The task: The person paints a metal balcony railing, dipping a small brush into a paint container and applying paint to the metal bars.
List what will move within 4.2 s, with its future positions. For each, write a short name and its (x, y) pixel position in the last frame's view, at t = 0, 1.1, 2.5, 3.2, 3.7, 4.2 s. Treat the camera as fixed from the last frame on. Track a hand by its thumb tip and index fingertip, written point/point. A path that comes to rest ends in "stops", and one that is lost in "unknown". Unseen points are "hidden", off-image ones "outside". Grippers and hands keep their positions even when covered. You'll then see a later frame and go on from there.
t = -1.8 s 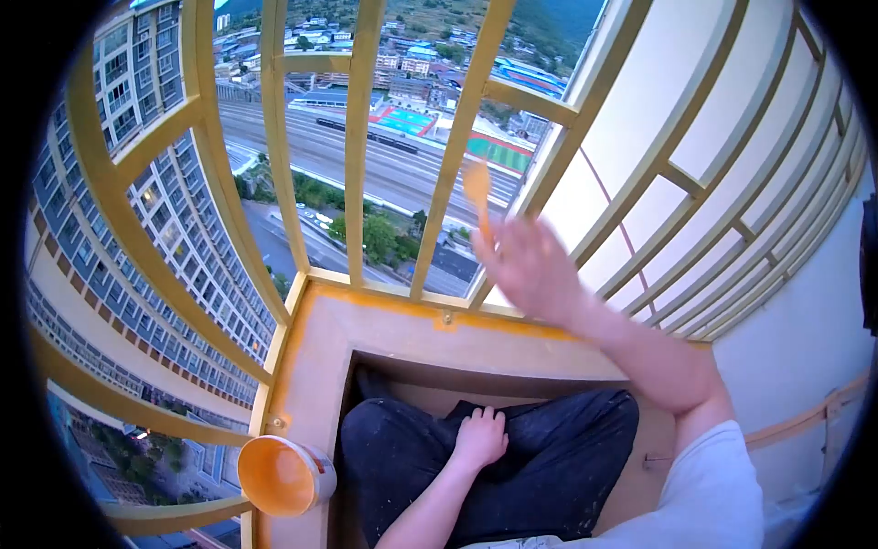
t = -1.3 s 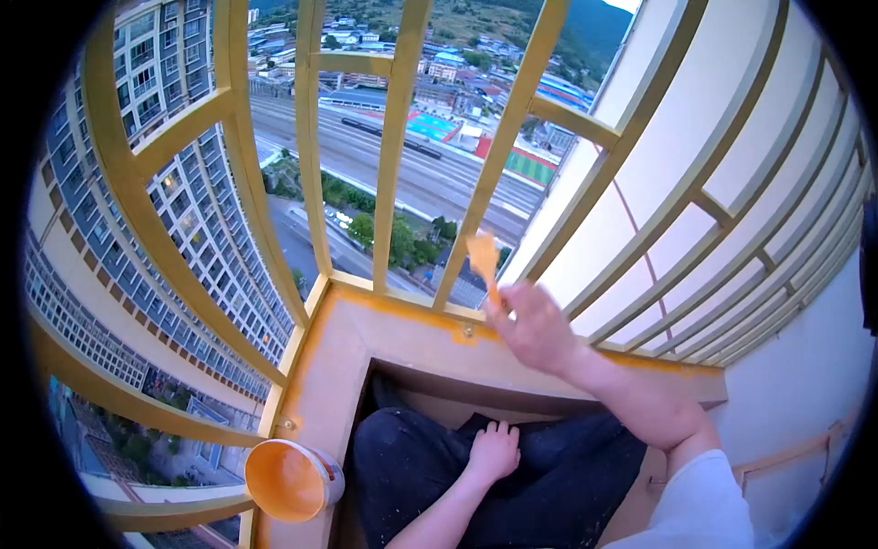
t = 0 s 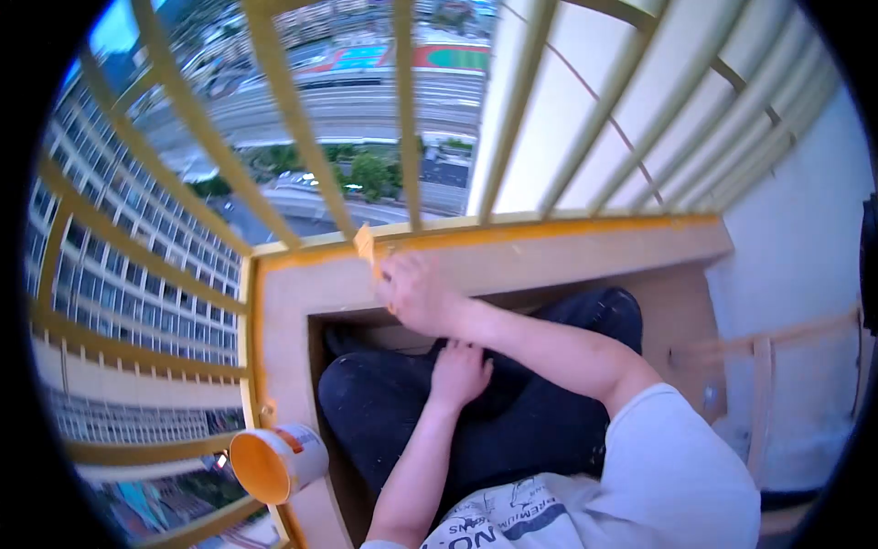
small orange paintbrush: (375, 266) (447, 298) (296, 377) (221, 259) (207, 243) (189, 222)
white tub of orange paint: (276, 463) (276, 463) (271, 428) (261, 305) (258, 314) (258, 314)
left hand: (486, 361)/(481, 339) (464, 364)/(467, 342) (313, 427)/(244, 433) (293, 332)/(236, 315) (338, 361)/(326, 376) (334, 365)/(326, 382)
right hand: (386, 300)/(379, 284) (453, 341)/(446, 326) (306, 436)/(285, 399) (221, 247)/(216, 242) (225, 284)/(236, 276) (197, 219)/(193, 206)

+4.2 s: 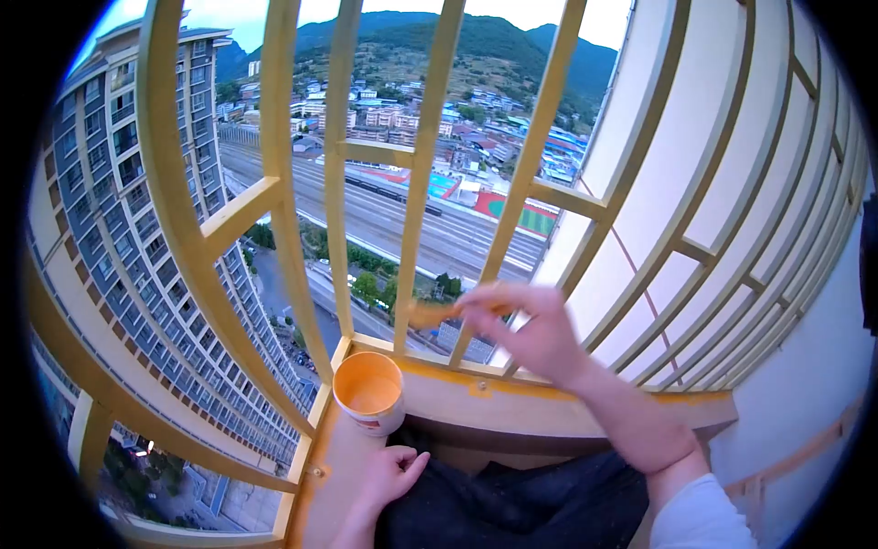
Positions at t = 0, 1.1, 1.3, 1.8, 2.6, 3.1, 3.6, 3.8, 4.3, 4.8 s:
small orange paintbrush: (456, 312) (393, 123) (375, 130) (358, 99) (349, 72) (335, 75) outside (341, 117) (370, 353) (375, 348)
right hand: (469, 315)/(463, 303) (382, 97)/(389, 99) (364, 100)/(369, 101) (342, 98)/(354, 99) (346, 67)/(350, 75) (331, 72)/(333, 81) outside (360, 124)/(364, 127) (365, 341)/(370, 337) (372, 338)/(378, 335)

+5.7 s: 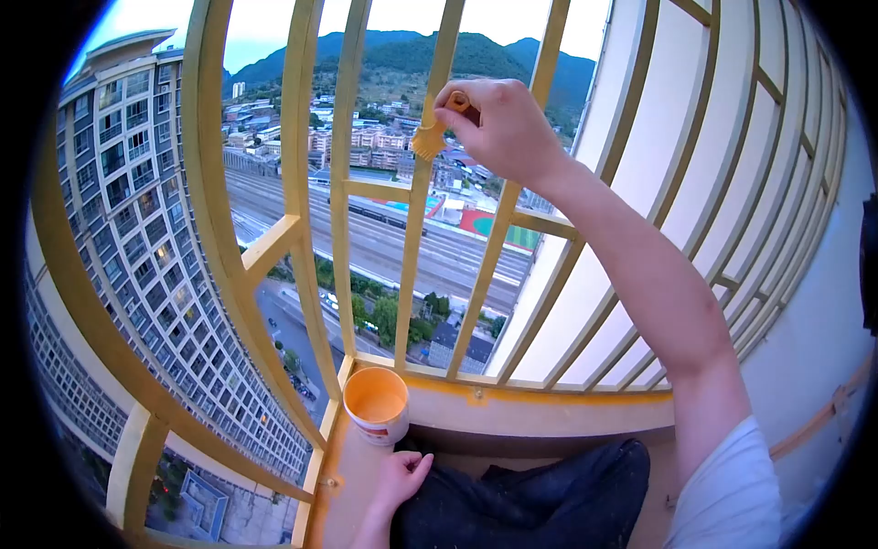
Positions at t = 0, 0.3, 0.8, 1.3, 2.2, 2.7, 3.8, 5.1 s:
small orange paintbrush: (439, 125) (447, 122) (436, 138) (454, 69) outside outside outside (425, 329)
right hand: (447, 94)/(449, 98) (449, 109)/(449, 116) (430, 135)/(429, 143) (454, 60)/(453, 68) outside outside outside (428, 357)/(424, 349)

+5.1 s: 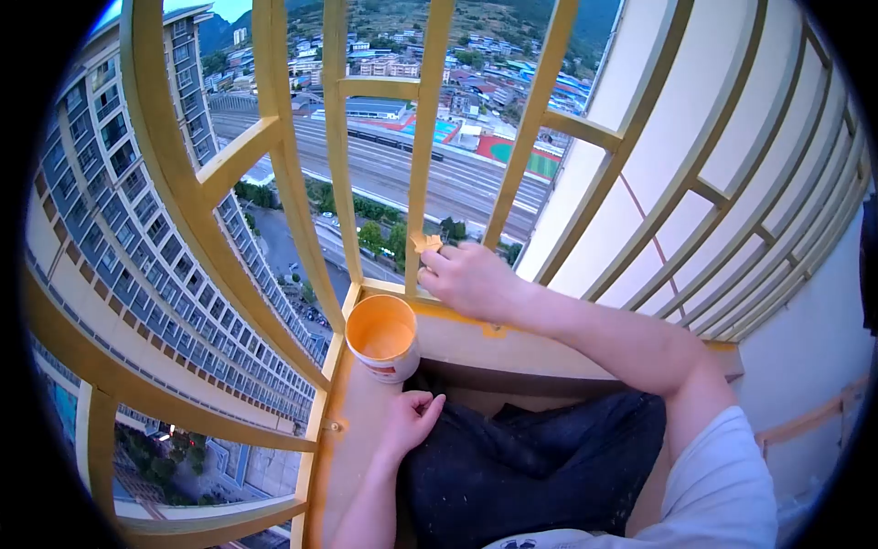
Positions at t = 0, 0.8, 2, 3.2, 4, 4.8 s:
small orange paintbrush: (436, 251) (426, 248) (527, 370) (446, 245) (487, 22) (506, 70)
left hand: (442, 397)/(425, 413) (442, 399)/(423, 415) (437, 394)/(426, 408) (443, 267)/(436, 267) (497, 16)/(475, 4) (498, 73)/(500, 71)
right hand: (439, 285)/(435, 275) (437, 283)/(435, 274) (533, 397)/(531, 390) (537, 428)/(524, 427) stops

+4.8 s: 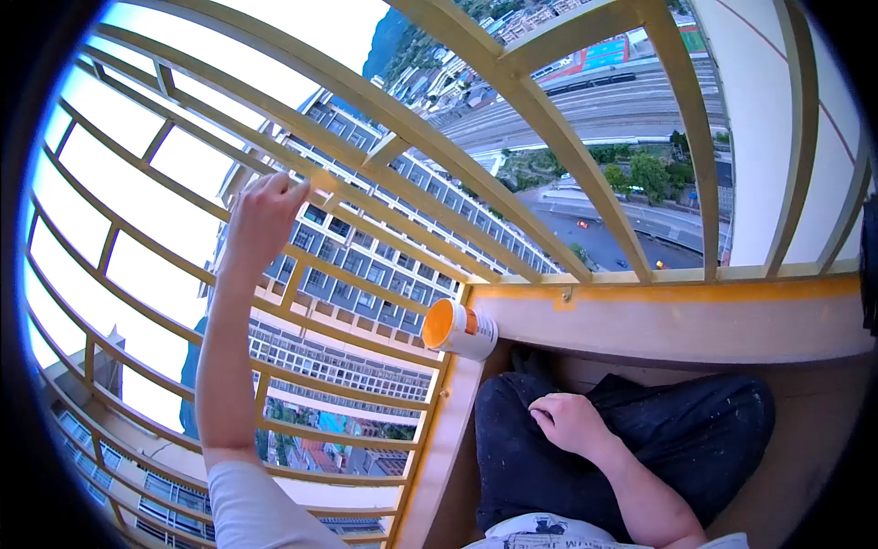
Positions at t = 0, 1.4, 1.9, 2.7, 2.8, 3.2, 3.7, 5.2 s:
small orange paintbrush: (307, 187) (356, 214) (338, 202) (248, 159) (283, 156) (262, 194) (271, 178) (213, 136)
left hand: (296, 206)/(304, 194) (346, 225)/(354, 214) (329, 209)/(338, 198) (245, 168)/(246, 156) (273, 163)/(277, 152) (257, 201)/(259, 193) (265, 193)/(265, 180) (197, 141)/(198, 150)

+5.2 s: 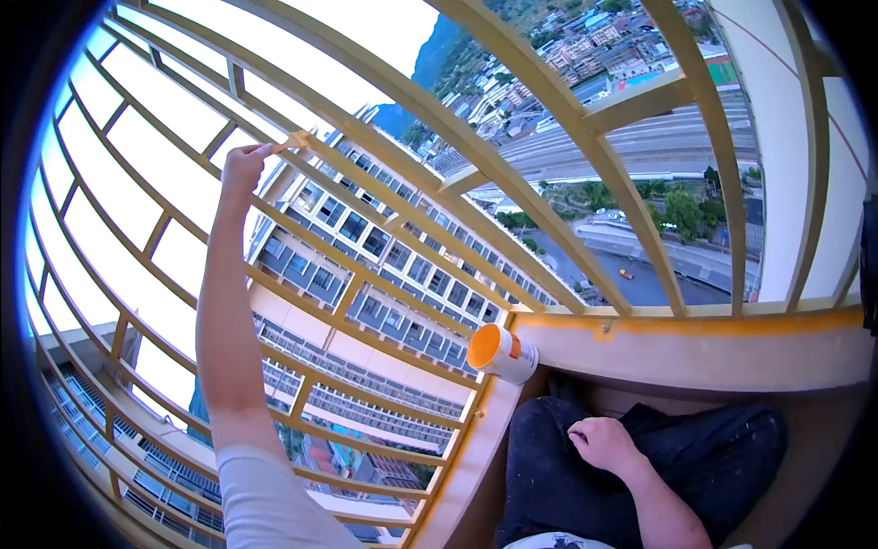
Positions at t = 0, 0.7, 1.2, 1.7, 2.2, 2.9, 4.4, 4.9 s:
small orange paintbrush: (285, 144) (284, 147) (261, 112) (278, 134) (302, 147) (384, 245) (324, 265) (374, 294)
left hand: (269, 146)/(267, 155) (266, 145)/(263, 148) (253, 121)/(252, 118) (276, 160)/(277, 141) (299, 174)/(303, 155) (378, 273)/(382, 248) (532, 472)/(523, 476) unknown
right hand: (574, 436)/(573, 436) (573, 436)/(572, 436) (573, 437)/(573, 437) (573, 437)/(572, 437) (573, 438)/(573, 437) (574, 437)/(574, 435) (342, 277)/(324, 264) (391, 303)/(373, 295)

